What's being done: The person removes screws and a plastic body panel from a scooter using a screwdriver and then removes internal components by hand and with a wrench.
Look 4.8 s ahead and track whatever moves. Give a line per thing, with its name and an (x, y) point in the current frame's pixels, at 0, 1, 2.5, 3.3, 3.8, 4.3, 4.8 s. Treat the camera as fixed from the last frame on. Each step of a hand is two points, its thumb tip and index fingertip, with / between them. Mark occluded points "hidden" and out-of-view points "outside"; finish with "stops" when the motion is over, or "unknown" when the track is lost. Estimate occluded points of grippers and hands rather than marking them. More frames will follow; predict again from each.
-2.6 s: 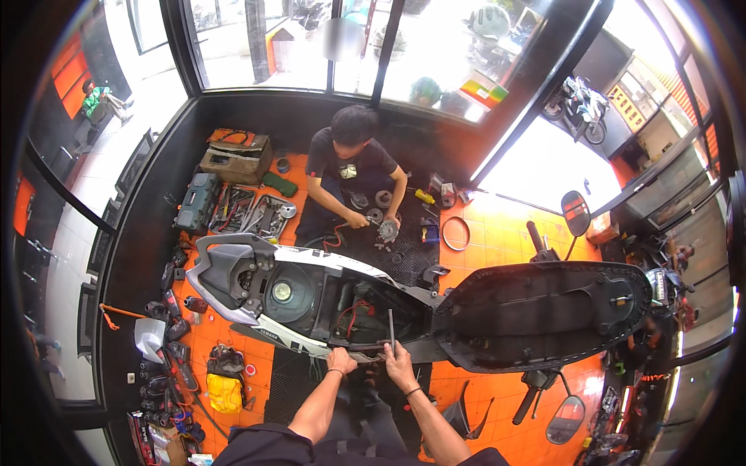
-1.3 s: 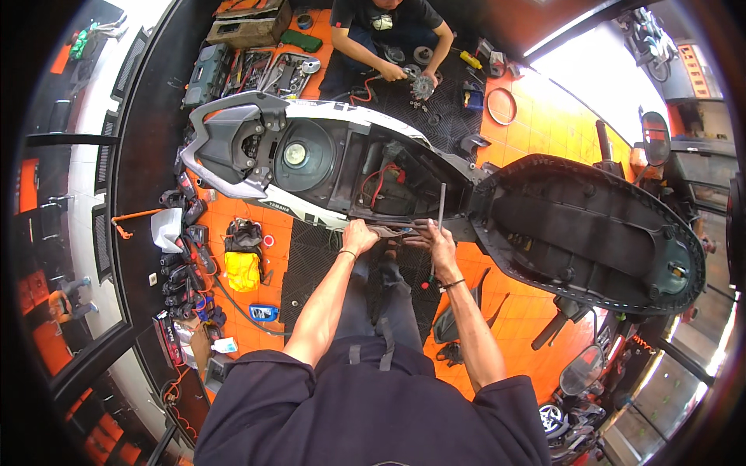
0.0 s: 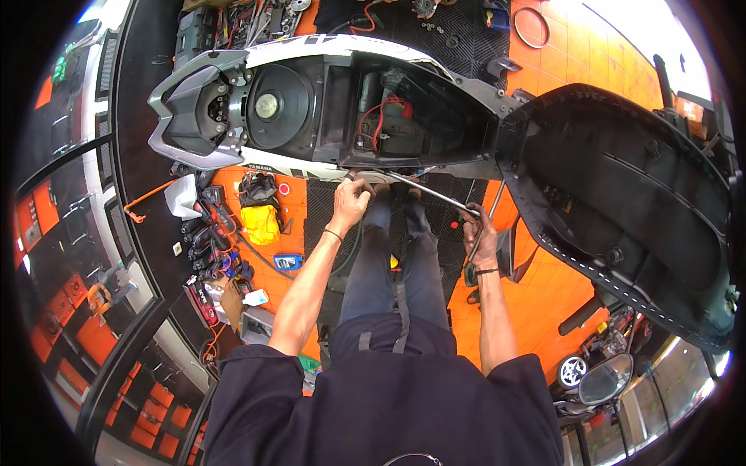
metal T-handle socket wrench: (436, 195) (427, 218) (484, 75) (436, 56) (422, 58) (451, 41) (469, 25)
left hand: (367, 194)/(370, 191) (357, 181)/(351, 179) (308, 63)/(323, 45) (316, 55)/(319, 51) (322, 54)/(324, 50) outside/(402, 9) outside
right hand: (487, 208)/(469, 205) (484, 244)/(464, 238) (500, 84)/(489, 86) (447, 63)/(442, 66) (446, 60)/(441, 68) (451, 29)/(455, 48) (446, 36)/(454, 39)

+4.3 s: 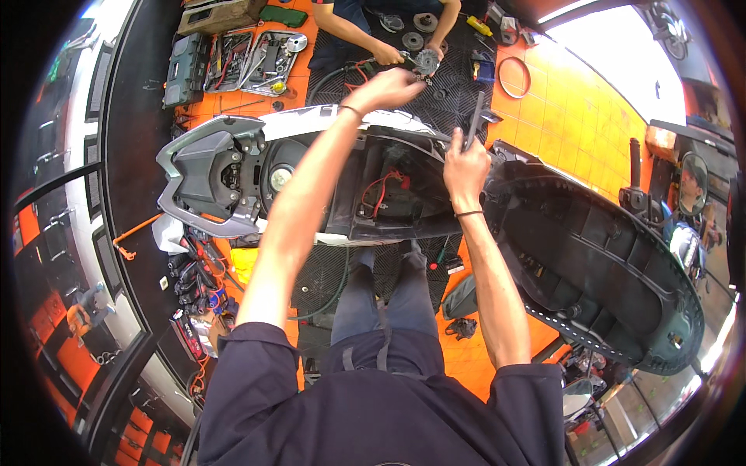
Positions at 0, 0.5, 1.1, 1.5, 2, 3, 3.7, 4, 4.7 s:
metal T-handle socket wrench: (457, 140) (474, 124) (442, 135) (442, 130) (450, 138) (435, 136) (440, 130) (446, 135) (441, 118)
left hand: (424, 87)/(411, 91) (462, 70)/(476, 89) (420, 123)/(441, 131) (418, 119)/(437, 125) (420, 118)/(430, 120) (403, 116)/(417, 120) (418, 115)/(428, 123) (420, 118)/(431, 126) (415, 110)/(424, 115)
right hand: (460, 130)/(459, 144) (453, 133)/(459, 134) (451, 142)/(460, 133) (457, 126)/(451, 142) (471, 134)/(474, 138) (466, 139)/(477, 141) (471, 138)/(466, 109) (457, 146)/(456, 134) (471, 152)/(465, 125)

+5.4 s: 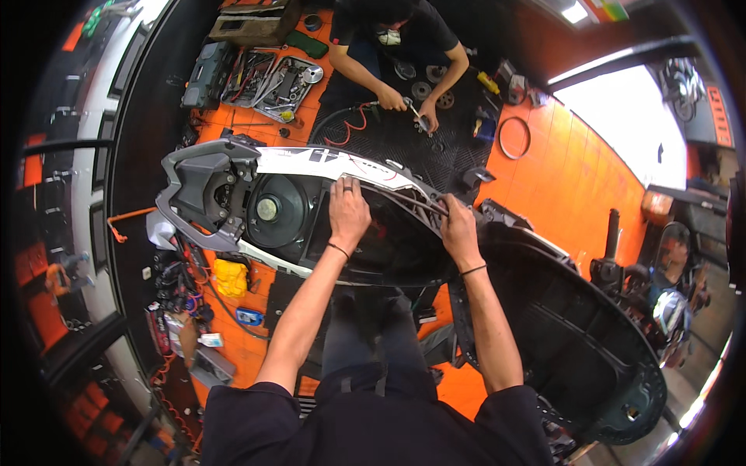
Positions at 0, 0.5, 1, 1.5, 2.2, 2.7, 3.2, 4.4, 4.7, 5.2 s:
metal T-handle socket wrench: (417, 203) (417, 203) (419, 204) (424, 202) (418, 203) (417, 199) (414, 200) (440, 215) (470, 230) (451, 266)
left hand: (364, 198)/(358, 181) (349, 195)/(349, 186) (348, 177)/(363, 165) (355, 174)/(356, 176) (341, 179)/(347, 181) (341, 180)/(345, 180) (336, 177)/(340, 177) (342, 182)/(348, 181) (353, 177)/(359, 181) (336, 179)/(340, 158)
right hand: (445, 209)/(443, 203) (447, 202)/(450, 203) (461, 198)/(451, 213) (461, 197)/(456, 208) (442, 209)/(445, 211) (442, 205)/(448, 200) (438, 210)/(438, 213) (465, 223)/(464, 231) (478, 246)/(473, 245) (462, 307)/(459, 300)

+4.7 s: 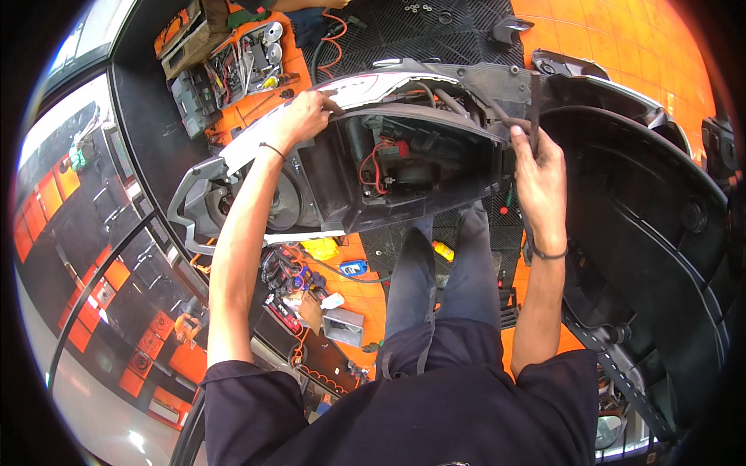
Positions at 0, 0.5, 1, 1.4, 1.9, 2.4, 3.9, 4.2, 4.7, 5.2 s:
metal T-handle socket wrench: (495, 111) (495, 169) (503, 287) (527, 211) (500, 251) (506, 279) (433, 195) (428, 176) (449, 171) (462, 170)
left hand: (324, 113)/(339, 110) (307, 127)/(296, 105) (327, 221)/(311, 205) (325, 227)/(317, 214) (388, 207)/(381, 192) (427, 140)/(431, 129) (428, 204)/(422, 183) (429, 191)/(427, 171) (449, 183)/(444, 162) (469, 183)/(450, 163)
right hand: (516, 131)/(513, 130) (526, 229)/(523, 215) (528, 326)/(516, 320) (538, 222)/(532, 216) (509, 275)/(509, 270) (509, 332)/(515, 321) (447, 202)/(455, 199) (436, 182)/(443, 179) (461, 177)/(466, 176) (476, 170)/(480, 172)

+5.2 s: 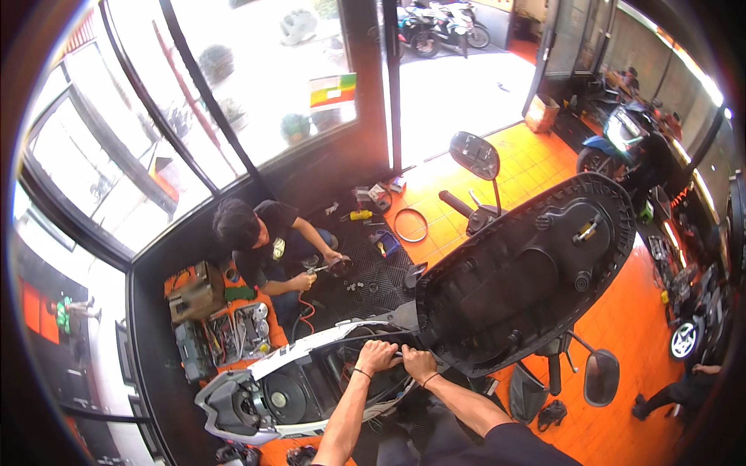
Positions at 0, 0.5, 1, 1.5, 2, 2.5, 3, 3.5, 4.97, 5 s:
metal T-handle socket wrench: (397, 354) (386, 365) (367, 354) (373, 344) (394, 346) (383, 352) (380, 328) (388, 335) (405, 356) (403, 355)
left hand: (404, 359)/(389, 352) (395, 365)/(385, 374) (383, 361)/(376, 375) (383, 372)/(390, 361) (414, 359)/(411, 353) (386, 350)/(374, 362) (396, 362)/(408, 344) (396, 355)/(413, 337) (416, 363)/(419, 342) (414, 364)/(415, 343)
right hand: (406, 352)/(409, 352) (387, 356)/(387, 353) (393, 371)/(400, 342) (376, 366)/(376, 360) (384, 358)/(386, 351) (380, 358)/(380, 352) (386, 349)/(385, 342) (385, 349)/(386, 346) (397, 363)/(394, 353) (397, 363)/(394, 354)

